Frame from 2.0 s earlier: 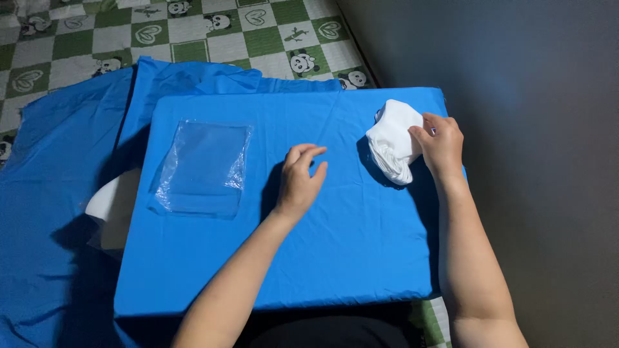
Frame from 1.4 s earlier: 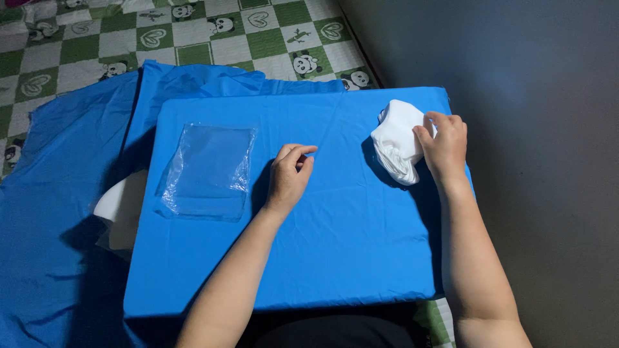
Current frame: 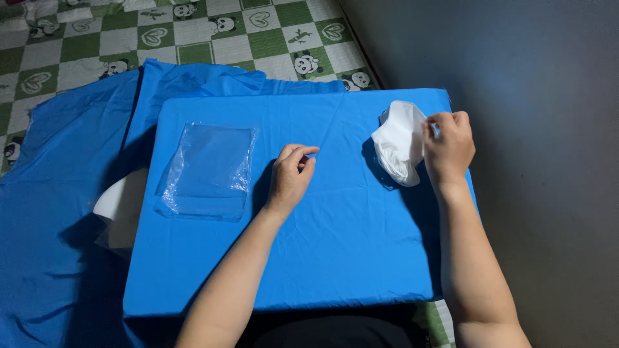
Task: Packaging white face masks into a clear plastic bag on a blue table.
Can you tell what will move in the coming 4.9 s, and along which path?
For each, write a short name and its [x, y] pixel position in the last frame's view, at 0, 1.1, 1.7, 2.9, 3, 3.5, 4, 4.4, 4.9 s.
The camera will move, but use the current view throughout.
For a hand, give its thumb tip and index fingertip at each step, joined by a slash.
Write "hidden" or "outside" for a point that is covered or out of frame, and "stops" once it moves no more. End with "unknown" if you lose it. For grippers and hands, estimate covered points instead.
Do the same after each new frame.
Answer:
white face mask: [406, 130] [335, 155] stops
left hand: [312, 159]/[317, 149] [299, 159]/[300, 150] [298, 154]/[294, 139] [302, 160]/[302, 148] [298, 162]/[297, 148] [292, 162]/[292, 158] [292, 162]/[293, 158] [301, 167]/[298, 163] [301, 168]/[298, 167]
right hand: [424, 126]/[431, 124] [361, 156]/[354, 141] [359, 162]/[348, 155] stops

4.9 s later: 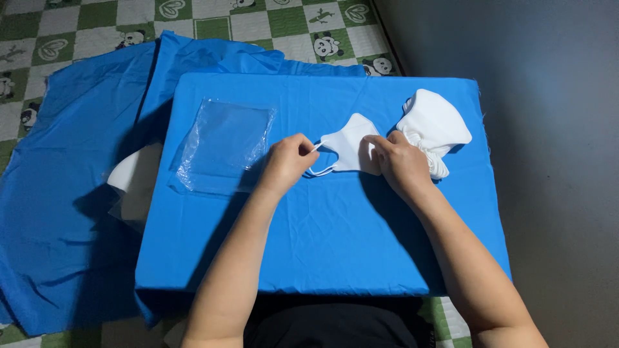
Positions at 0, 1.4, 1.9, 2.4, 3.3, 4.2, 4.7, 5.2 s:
white face mask: [436, 120] [436, 120] [433, 118] [436, 115] [359, 130] [356, 142] stops
left hand: [317, 154]/[314, 153] [313, 143]/[311, 134] [315, 143]/[314, 134] [313, 142]/[314, 134] [314, 137]/[313, 116] [311, 150]/[316, 139] [318, 147]/[322, 133] [320, 143]/[318, 116]
right hand: [376, 153]/[367, 141] [454, 120]/[469, 100] [447, 131]/[461, 120] [460, 123]/[468, 116] [387, 146]/[388, 113] [384, 153]/[376, 137] [380, 153]/[370, 139] [380, 154]/[369, 139]

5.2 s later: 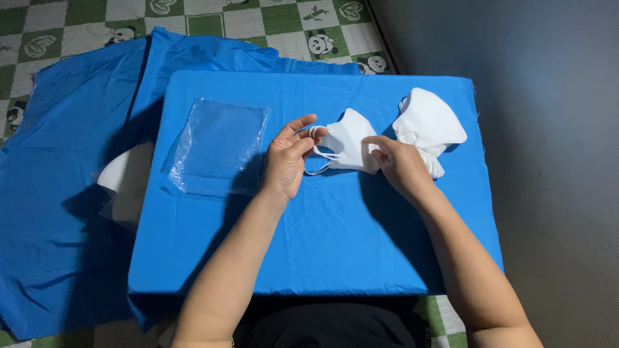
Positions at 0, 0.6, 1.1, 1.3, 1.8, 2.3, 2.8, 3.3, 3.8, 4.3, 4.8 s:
white face mask: [430, 118] [430, 118] [430, 118] [430, 118] [430, 118] [430, 118] [430, 118] [428, 115] [428, 112] [426, 113] [369, 129]
left hand: [315, 143]/[314, 116] [314, 145]/[311, 126] [308, 156]/[305, 144] [301, 148]/[302, 141] [318, 146]/[306, 138] [310, 139]/[306, 134] [309, 142]/[308, 137] [308, 142]/[307, 137] [308, 142]/[307, 137] [308, 141]/[307, 136] [346, 154]/[331, 108]
right hand: [376, 153]/[365, 139] [376, 153]/[365, 139] [372, 153]/[361, 140] [376, 152]/[364, 142] [435, 123]/[439, 103] [441, 128]/[457, 115] [441, 129]/[464, 107] [443, 128]/[456, 104] [442, 131]/[456, 106] [447, 124]/[452, 110] [396, 136]/[397, 121]

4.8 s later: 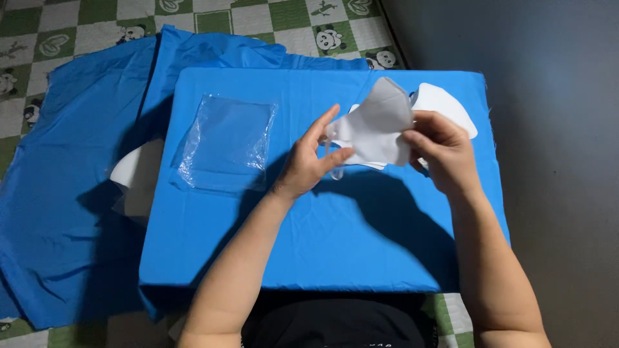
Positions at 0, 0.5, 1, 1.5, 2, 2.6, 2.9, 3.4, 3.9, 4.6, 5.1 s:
white face mask: [375, 126] [367, 125] [364, 137] [366, 135] [379, 133] [372, 138] stops
left hand: [352, 151]/[338, 104] [318, 130]/[314, 111] [318, 143]/[319, 126] [316, 151]/[320, 133] [318, 150]/[318, 132] stops
right hand: [404, 133]/[404, 118] [393, 135]/[400, 103] [384, 144]/[379, 127] [387, 145]/[377, 131] [384, 145]/[378, 130] [441, 130]/[469, 108] [442, 129]/[460, 120] [441, 129]/[465, 96] [441, 128]/[463, 96] [439, 130]/[462, 94] [440, 130]/[459, 94]

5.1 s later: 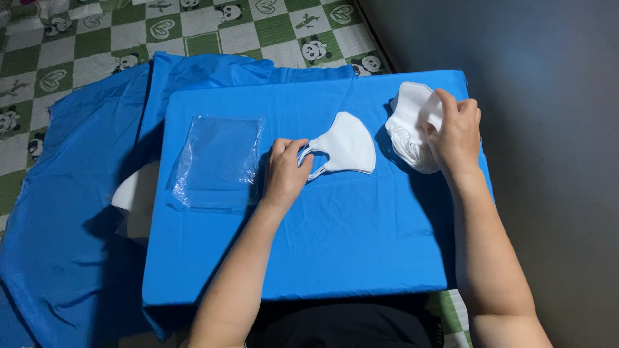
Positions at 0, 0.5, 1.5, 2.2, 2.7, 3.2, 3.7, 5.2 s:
white face mask: [418, 109] [418, 110] [375, 128] [348, 142] [348, 143] [348, 143] [348, 143] hidden
white face mask: hidden hidden [416, 110] [416, 110] [416, 110] [415, 113] [415, 113] [347, 139]
left hand: [310, 157]/[307, 142] [310, 157]/[306, 143] [340, 161]/[319, 116] [303, 157]/[303, 140] [311, 160]/[304, 143] [313, 157]/[304, 143] [311, 156]/[303, 142] [303, 150]/[305, 133]
right hand: [426, 129]/[439, 93] [426, 129]/[437, 94] [409, 126]/[408, 115] [372, 138]/[366, 122] [397, 131]/[389, 113] [427, 128]/[449, 103] [427, 129]/[445, 94] [377, 143]/[375, 117]

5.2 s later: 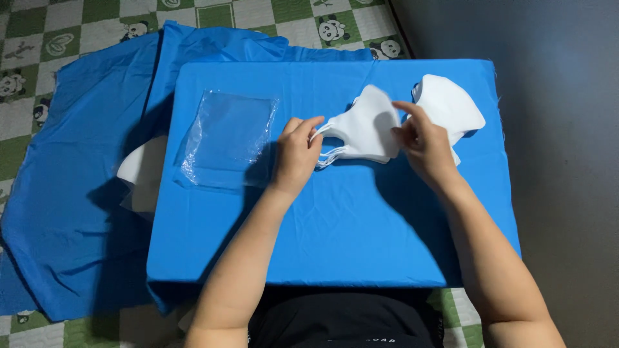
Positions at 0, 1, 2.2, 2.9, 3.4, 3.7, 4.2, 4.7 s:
white face mask: [449, 104] [449, 104] [386, 100] [359, 126] [366, 130] stops
left hand: [317, 134]/[321, 117] [327, 142]/[320, 126] [343, 134]/[318, 92] [319, 133]/[319, 113] [323, 142]/[324, 122] [321, 147]/[320, 127] [328, 137]/[319, 121] [325, 137]/[318, 121]
right hand: [396, 132]/[397, 105] [453, 111]/[469, 82] [417, 100]/[414, 91] [384, 127]/[383, 102] [395, 131]/[388, 113] [391, 136]/[381, 121] [451, 111]/[473, 81] [451, 113]/[466, 101]

